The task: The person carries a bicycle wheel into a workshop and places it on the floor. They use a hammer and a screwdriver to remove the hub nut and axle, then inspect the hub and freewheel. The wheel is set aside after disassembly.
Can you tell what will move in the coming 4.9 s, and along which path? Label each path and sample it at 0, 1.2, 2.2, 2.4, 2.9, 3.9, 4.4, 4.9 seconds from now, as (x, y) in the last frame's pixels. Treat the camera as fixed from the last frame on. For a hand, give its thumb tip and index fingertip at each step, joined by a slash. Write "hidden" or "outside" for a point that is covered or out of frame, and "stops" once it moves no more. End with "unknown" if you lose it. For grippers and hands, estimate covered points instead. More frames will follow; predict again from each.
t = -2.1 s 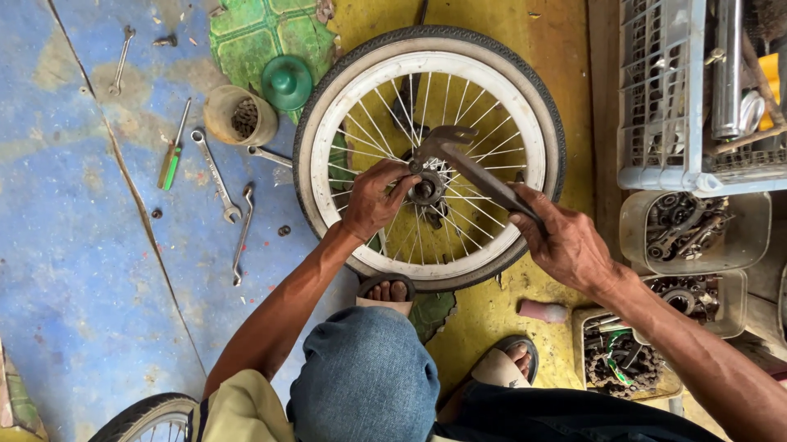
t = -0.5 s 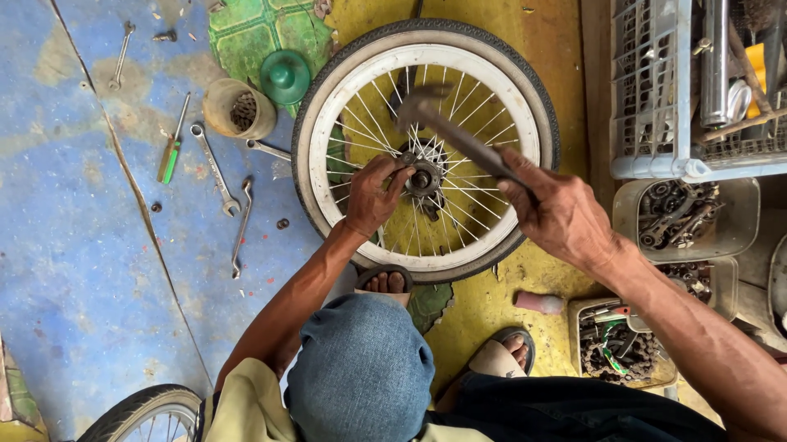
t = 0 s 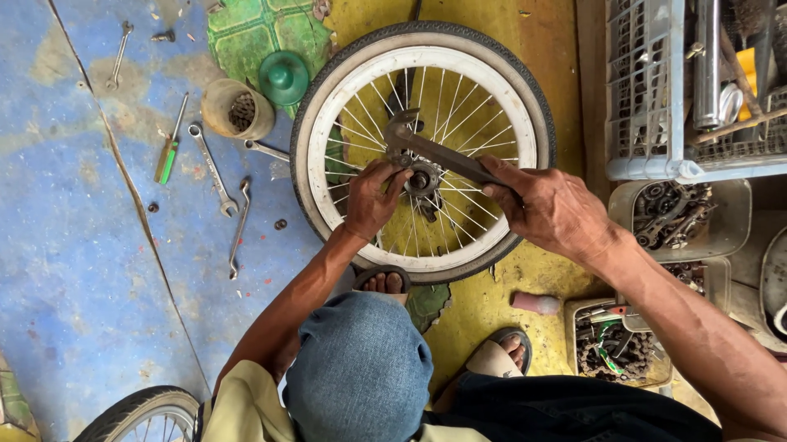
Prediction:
claw hammer with wooden handle: (453, 161) (713, 119) stops
short metal punch: (398, 163) (398, 164) (392, 186) (374, 184) (388, 163) (389, 171) (381, 173) (407, 160)
left hand: (410, 172)/(408, 167) (415, 166)/(403, 167) (407, 178)/(404, 186) (390, 168)/(388, 184) (406, 166)/(398, 157) (409, 172)/(396, 174) (400, 175)/(395, 172) (419, 174)/(418, 152)
right hand: (492, 188)/(482, 157) (576, 181)/(569, 147) (429, 165)/(428, 169) (433, 173)/(434, 152) (428, 175)/(444, 164) (434, 165)/(432, 172) (441, 169)/(444, 173) (422, 188)/(418, 201)

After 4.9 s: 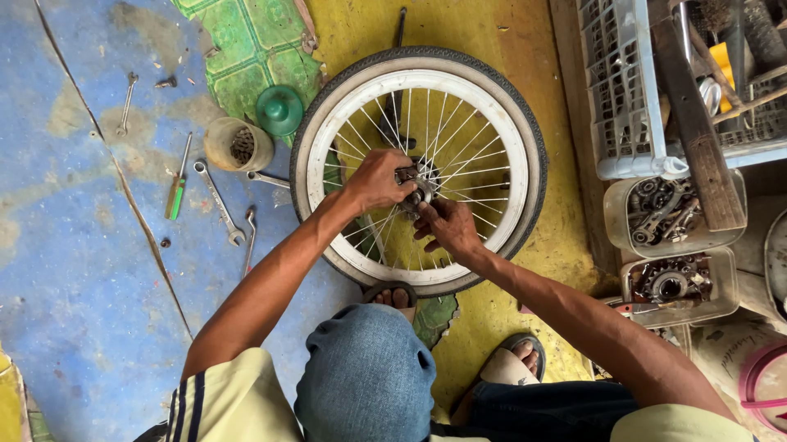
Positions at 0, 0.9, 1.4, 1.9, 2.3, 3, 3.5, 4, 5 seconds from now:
short metal punch: (405, 174) (389, 208) (378, 175) (399, 175) (387, 201) (385, 176) (390, 189) hidden hidden
left hand: (416, 187)/(414, 166) (404, 198)/(400, 204) (398, 180)/(390, 173) (412, 185)/(403, 180) (405, 196)/(399, 209) (410, 177)/(400, 170) (410, 189)/(398, 184) (366, 183)/(360, 186) (412, 188)/(411, 170)
right hand: (420, 201)/(418, 213) (426, 182)/(434, 186) (438, 206)/(441, 212) (418, 204)/(423, 213) (427, 181)/(430, 188) (425, 208)/(429, 217) (428, 199)/(432, 205) (437, 179)/(442, 176) (425, 201)/(428, 210)

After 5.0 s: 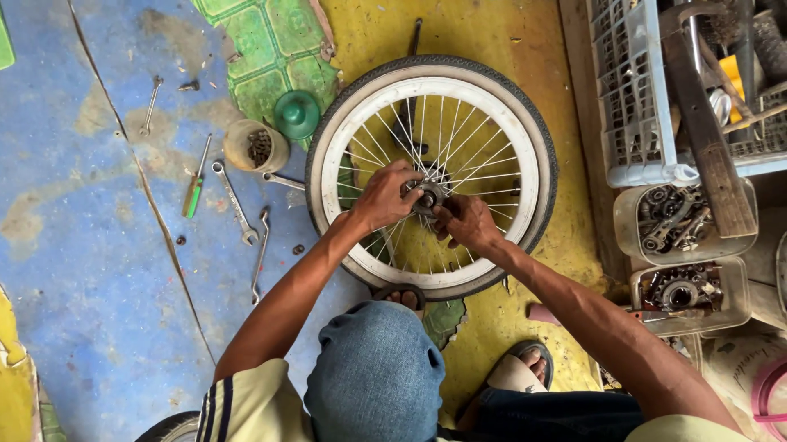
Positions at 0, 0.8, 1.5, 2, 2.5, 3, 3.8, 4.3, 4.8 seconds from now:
left hand: (422, 193)/(422, 176) (416, 185)/(405, 181) (417, 198)/(412, 198) (422, 184)/(411, 177) (417, 195)/(408, 203) (419, 185)/(414, 173) (416, 197)/(405, 192) (418, 204)/(417, 206) (420, 190)/(415, 176)
right hand: (436, 206)/(437, 215) (447, 196)/(451, 203) (435, 191)/(437, 187) (438, 206)/(447, 212) (436, 188)/(443, 191) (440, 204)/(446, 211) (439, 190)/(444, 191) (432, 188)/(433, 182) (438, 206)/(447, 188)

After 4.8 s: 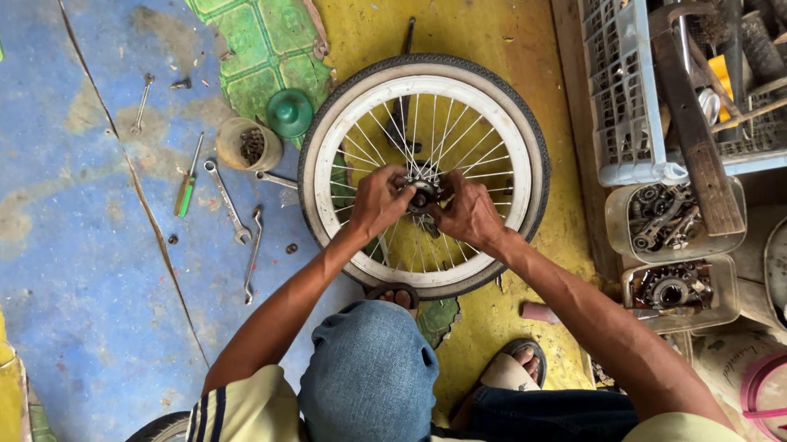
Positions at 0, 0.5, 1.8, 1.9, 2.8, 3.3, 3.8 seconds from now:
left hand: (415, 187)/(410, 173) (417, 190)/(407, 184) (419, 198)/(418, 205) (416, 195)/(411, 199) (420, 194)/(418, 199) (421, 186)/(414, 180) (416, 198)/(408, 201)
right hand: (432, 203)/(441, 186) (438, 195)/(442, 191) (429, 180)/(433, 169) (434, 183)/(440, 175) (435, 174)/(433, 172) (436, 195)/(436, 202) (436, 175)/(434, 178)

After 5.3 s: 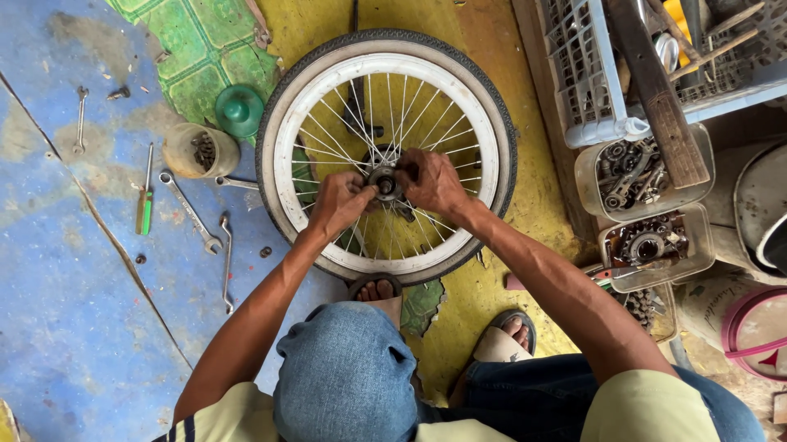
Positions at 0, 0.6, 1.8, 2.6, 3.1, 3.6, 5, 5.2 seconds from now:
silver freewheel sprocket: (386, 183) (386, 183) (386, 182) (386, 183) (387, 183) (386, 182) (467, 221) (506, 220)
left hand: (382, 185)/(376, 187) (384, 176)/(379, 170) (383, 177)/(377, 170) (379, 174)/(376, 166) (379, 180)/(370, 183) (381, 186)/(379, 182) (450, 224)/(449, 214) (493, 221)/(494, 213)
right hand: (400, 172)/(402, 172) (401, 186)/(405, 194) (405, 187)/(408, 179) (404, 190)/(403, 191) (403, 176)/(406, 176) (402, 175)/(404, 173) (483, 226)/(485, 222) (542, 238)/(534, 225)

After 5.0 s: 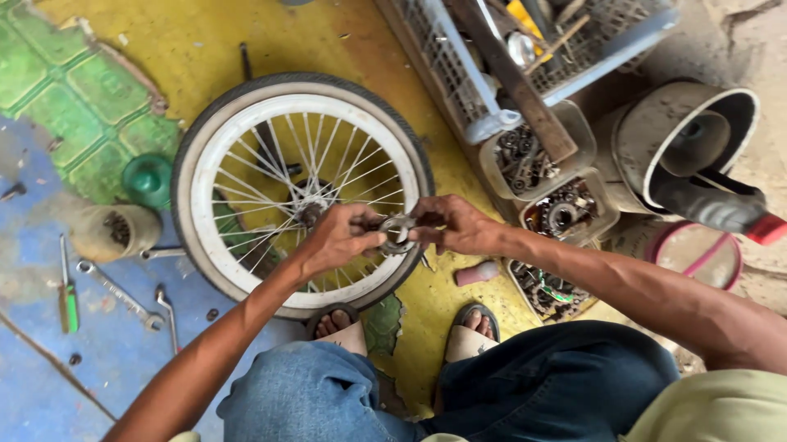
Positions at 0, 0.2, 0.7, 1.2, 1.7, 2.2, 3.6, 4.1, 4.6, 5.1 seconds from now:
silver freewheel sprocket: (396, 233) (429, 224) (486, 214) (518, 207) (520, 202) (530, 207) (524, 219) (523, 218) (519, 219) (516, 221)
dark freewheel sprocket: (563, 217) (563, 217) (562, 219) (580, 217) (601, 216) (550, 215) (541, 223) (541, 221) (542, 225) (532, 227)
left hand: (381, 240)/(379, 231) (419, 228)/(418, 220) (479, 216)/(476, 209) (509, 213)/(506, 197) (515, 209)/(510, 193) (527, 222)/(521, 201) (503, 227)/(512, 205) (502, 228)/(512, 201) (495, 233)/(506, 203) (495, 235)/(503, 209)
right hand: (409, 235)/(413, 230) (463, 233)/(456, 222) (554, 224)/(578, 213) (533, 213)/(579, 201) (568, 213)/(594, 187) (534, 236)/(559, 189) (516, 250)/(575, 201) (512, 250)/(581, 200) (511, 252)/(597, 202) (511, 254)/(572, 198)

